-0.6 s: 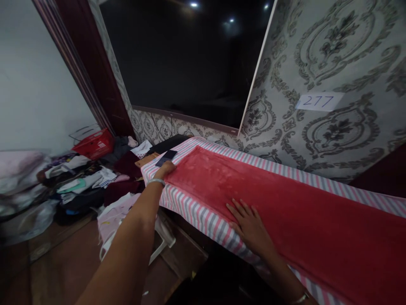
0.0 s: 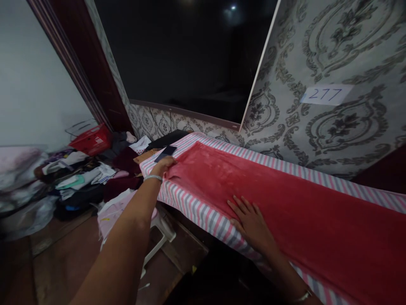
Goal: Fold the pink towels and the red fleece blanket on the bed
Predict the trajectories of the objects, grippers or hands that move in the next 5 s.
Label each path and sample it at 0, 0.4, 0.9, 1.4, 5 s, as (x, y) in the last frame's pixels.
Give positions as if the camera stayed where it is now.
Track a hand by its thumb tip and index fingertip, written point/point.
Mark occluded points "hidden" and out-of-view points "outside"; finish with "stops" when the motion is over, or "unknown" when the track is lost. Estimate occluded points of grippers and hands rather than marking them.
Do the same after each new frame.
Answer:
red fleece blanket: (301, 210) (301, 207) (308, 213) (314, 215) (349, 225)
left hand: (180, 161)/(177, 160) (174, 165)/(172, 167) (173, 167)/(169, 168) (174, 165)/(168, 166) unknown
right hand: (232, 216)/(227, 202) (232, 217)/(228, 202) (232, 217)/(228, 201) (236, 215)/(231, 200) outside

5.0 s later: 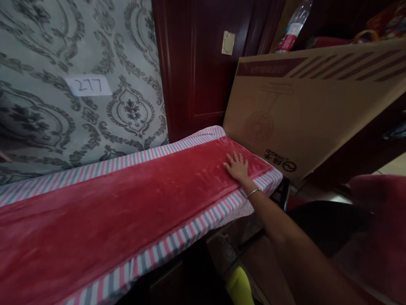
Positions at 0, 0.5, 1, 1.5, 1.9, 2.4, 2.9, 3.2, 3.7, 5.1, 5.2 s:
right hand: (224, 164)/(227, 157) (228, 168)/(230, 162) (191, 173)/(193, 164) (168, 188)/(168, 179) (167, 190)/(168, 180) (168, 188)/(169, 180) (166, 187)/(166, 178) (156, 186)/(158, 178) (139, 203)/(140, 190) (200, 157)/(198, 153) (220, 152)/(219, 148)

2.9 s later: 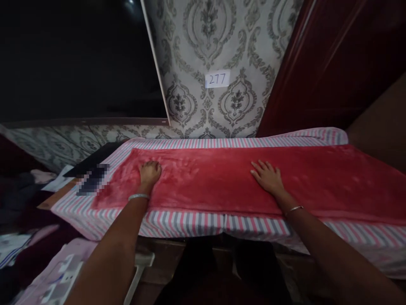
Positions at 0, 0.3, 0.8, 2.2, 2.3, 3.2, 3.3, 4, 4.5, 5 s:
left hand: (159, 166)/(159, 165) (182, 161)/(179, 160) (221, 174)/(220, 163) (216, 171)/(215, 160) (215, 172)/(217, 158) (222, 172)/(219, 162) (223, 172)/(220, 162) (223, 177)/(219, 166) (162, 183)/(155, 174) (127, 188)/(120, 182)
right hand: (252, 170)/(252, 163) (245, 166)/(246, 159) (230, 173)/(230, 163) (300, 154)/(296, 149) (336, 156)/(333, 152) (290, 181)/(285, 170) (316, 182)/(312, 173) (246, 184)/(242, 173) stops

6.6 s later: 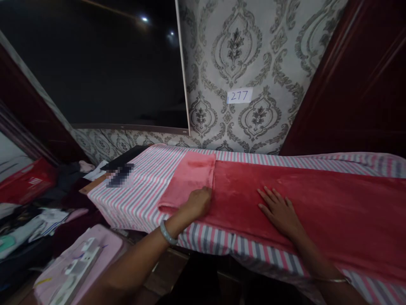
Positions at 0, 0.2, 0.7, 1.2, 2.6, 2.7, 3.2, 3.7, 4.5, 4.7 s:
left hand: (209, 200)/(213, 198) (207, 204)/(210, 188) (202, 210)/(210, 195) (203, 214)/(212, 197) (222, 221)/(234, 203) (224, 222)/(235, 205) (229, 228)/(237, 207) (221, 184)/(219, 172) (220, 188)/(219, 176) (213, 169)/(215, 164)
right hand: (261, 203)/(257, 191) (261, 203)/(257, 191) (261, 203)/(258, 191) (224, 176)/(225, 166) (231, 167)/(235, 156) (232, 168)/(234, 159) (232, 170)/(231, 167) (232, 174)/(234, 164) (224, 175)/(228, 168) (223, 168)/(224, 162)

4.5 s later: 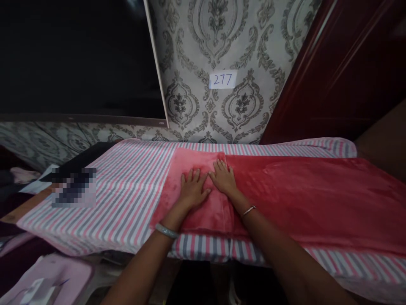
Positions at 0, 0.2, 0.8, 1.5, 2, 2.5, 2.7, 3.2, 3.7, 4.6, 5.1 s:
left hand: (208, 187)/(205, 174) (198, 166)/(200, 161) (200, 159)/(198, 154) (180, 151)/(178, 153) (184, 149)/(179, 145) (198, 160)/(196, 154) (195, 158)/(190, 154) (198, 182)/(195, 169) (200, 185)/(197, 170) (192, 206)/(189, 189) (191, 203)/(189, 188)
right hand: (210, 171)/(213, 163) (209, 164)/(208, 156) (208, 164)/(214, 157) (220, 156)/(216, 150) (218, 157)/(218, 151) (205, 166)/(209, 158) (205, 166)/(209, 158) (204, 180)/(207, 167) (213, 189)/(214, 175) (202, 204)/(204, 189) (202, 184)/(207, 171)

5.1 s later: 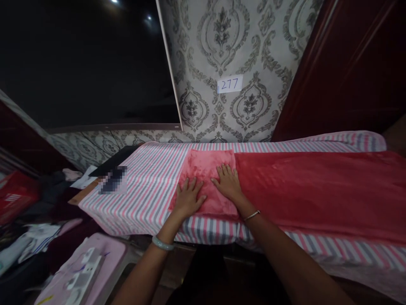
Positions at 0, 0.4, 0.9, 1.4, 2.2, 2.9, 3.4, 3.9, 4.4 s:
left hand: (204, 193)/(201, 181) (210, 172)/(208, 163) (203, 160)/(199, 155) (204, 161)/(201, 155) (205, 161)/(198, 158) (209, 177)/(203, 166) (206, 179)/(203, 169) (207, 198)/(200, 181) (207, 198)/(201, 181)
right hand: (213, 178)/(218, 167) (214, 178)/(217, 168) (216, 180)/(219, 170) (217, 161)/(220, 155) (218, 163)/(221, 158) (216, 169)/(220, 161) (215, 182)/(220, 171) (214, 181)/(220, 171) (214, 202)/(217, 187)

